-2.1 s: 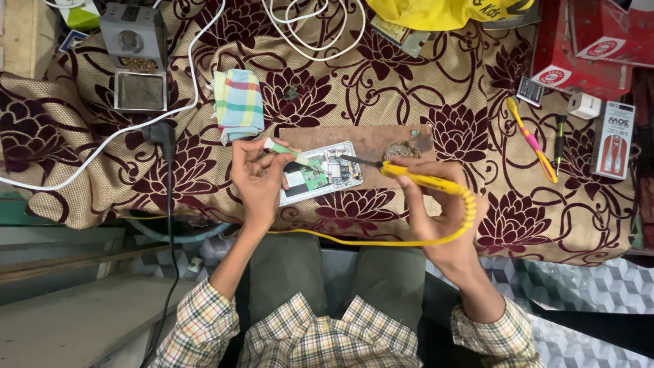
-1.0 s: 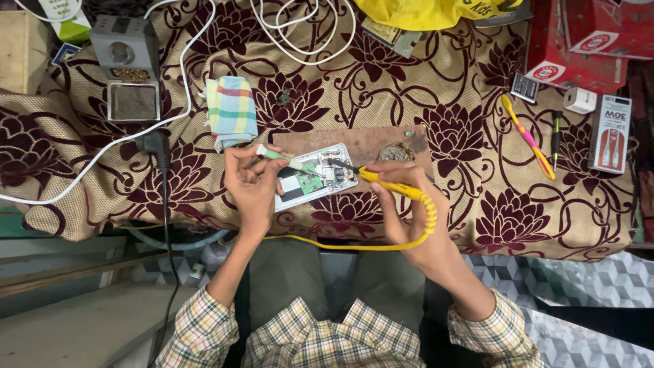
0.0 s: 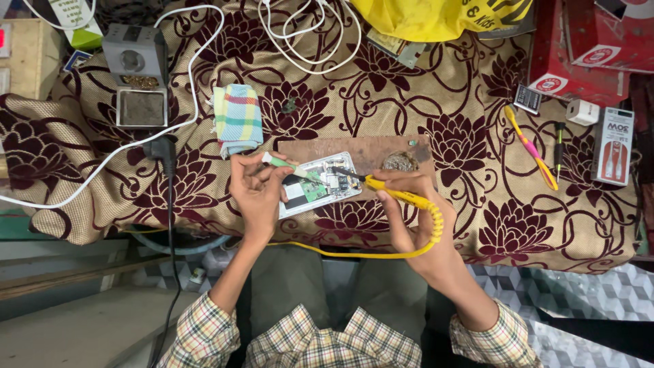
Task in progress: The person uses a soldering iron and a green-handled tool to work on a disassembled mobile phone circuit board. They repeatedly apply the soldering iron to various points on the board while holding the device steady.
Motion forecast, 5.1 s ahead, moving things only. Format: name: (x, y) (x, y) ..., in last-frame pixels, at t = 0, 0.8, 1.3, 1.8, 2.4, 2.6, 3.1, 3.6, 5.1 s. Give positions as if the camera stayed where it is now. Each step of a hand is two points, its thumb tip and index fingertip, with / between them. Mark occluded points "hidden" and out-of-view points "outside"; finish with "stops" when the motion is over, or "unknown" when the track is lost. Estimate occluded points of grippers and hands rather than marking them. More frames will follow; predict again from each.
yellow soldering iron: (386, 187) (386, 188) (385, 188) (386, 188) (386, 187) (386, 187) (386, 188) (385, 187) (461, 170)
right hand: (382, 192)/(391, 184) (382, 191)/(391, 184) (382, 193)/(389, 184) (381, 192)/(390, 183) (382, 193)/(391, 183) (382, 191)/(390, 183) (381, 191)/(391, 182) (383, 192)/(393, 183) (454, 168)/(462, 162)

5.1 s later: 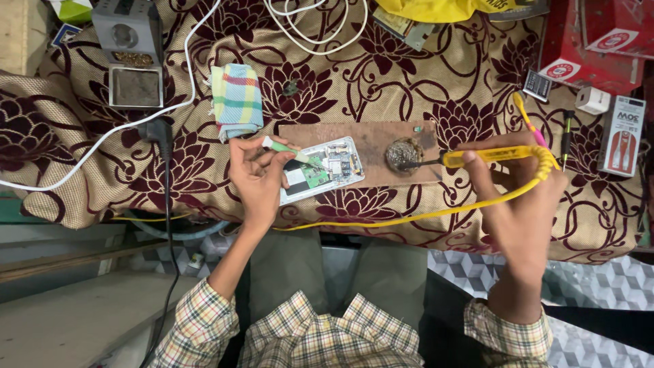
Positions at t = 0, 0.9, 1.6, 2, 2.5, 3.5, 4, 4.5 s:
yellow soldering iron: (474, 156) (397, 165) (398, 166) (394, 169) (395, 169) (396, 170) (393, 171) (391, 172)
right hand: (467, 155)/(475, 149) (398, 172)/(407, 160) (397, 174)/(404, 160) (393, 177)/(394, 161) stops

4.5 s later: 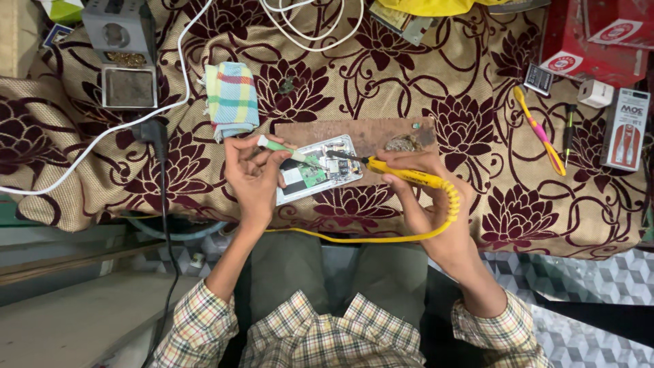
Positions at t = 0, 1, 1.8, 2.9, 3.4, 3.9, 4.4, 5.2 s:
yellow soldering iron: (389, 170) (391, 167) (387, 171) (484, 149) (466, 152) (471, 153) (447, 160) (421, 143)
right hand: (388, 175)/(392, 161) (389, 178)/(392, 163) (385, 181)/(389, 164) (494, 148)/(505, 141) (461, 148)/(463, 147) (472, 155)/(477, 148) (452, 160)/(461, 151) (428, 140)/(429, 131)

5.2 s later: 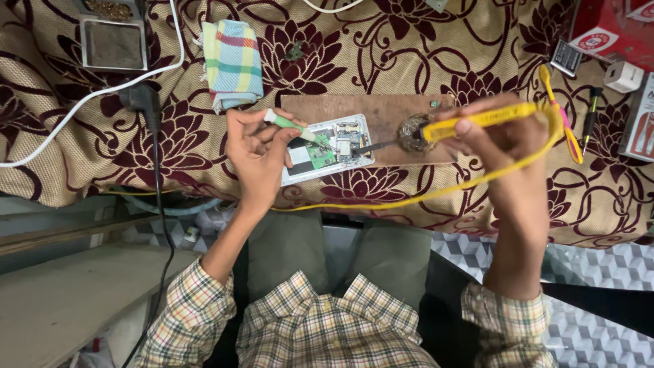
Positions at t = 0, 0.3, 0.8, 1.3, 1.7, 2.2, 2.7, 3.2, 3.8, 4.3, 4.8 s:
yellow soldering iron: (452, 127) (424, 79) (393, 58) (421, 72) (426, 74) (441, 89) (444, 90) (443, 92) (441, 97) stops
right hand: (461, 123)/(463, 113) (433, 67)/(433, 47) (397, 47)/(393, 35) (426, 67)/(428, 50) (434, 68)/(434, 48) (448, 85)/(452, 68) (452, 87)/(455, 72) (450, 87)/(452, 71) (444, 105)/(451, 79) (443, 109)/(446, 79) (443, 107)/(444, 79)

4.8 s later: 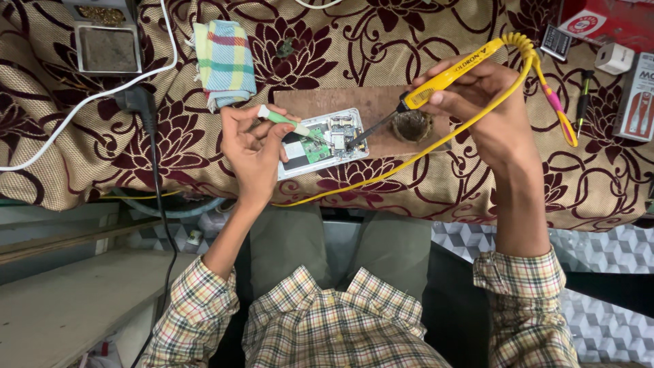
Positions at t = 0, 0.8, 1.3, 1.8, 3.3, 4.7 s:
yellow soldering iron: (429, 88) (428, 87) (425, 92) (439, 106) (513, 125) (430, 153)
right hand: (432, 98)/(432, 71) (432, 95)/(430, 70) (428, 101)/(430, 75) (438, 117)/(440, 95) (511, 127)/(537, 111) (433, 159)/(442, 143)

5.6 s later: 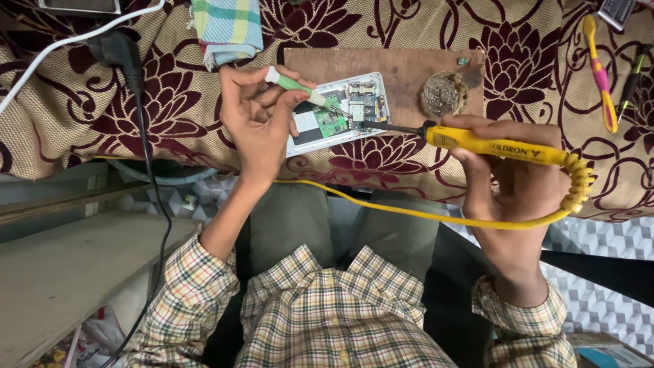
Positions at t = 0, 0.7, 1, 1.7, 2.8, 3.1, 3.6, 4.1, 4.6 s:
yellow soldering iron: (470, 142) (463, 146) (465, 146) (457, 157) (472, 148) (479, 155) (577, 149) (518, 176) (470, 176)
green-handled screwdriver: (306, 93) (306, 91) (306, 91) (309, 109) (310, 88) (309, 86) (305, 83) stops
left hand: (295, 89)/(265, 79) (295, 87)/(264, 75) (297, 89)/(266, 77) (299, 109)/(274, 97) (300, 87)/(272, 74) (301, 86)/(271, 65) (298, 82)/(268, 64) (297, 82)/(265, 62) (296, 85)/(265, 68)
right hand: (464, 147)/(486, 127) (454, 153)/(480, 139) (455, 155)/(478, 132) (457, 170)/(472, 148) (468, 166)/(484, 141) (481, 169)/(498, 149) (576, 157)/(612, 146) (515, 185)/(549, 177) (471, 185)/(500, 176)

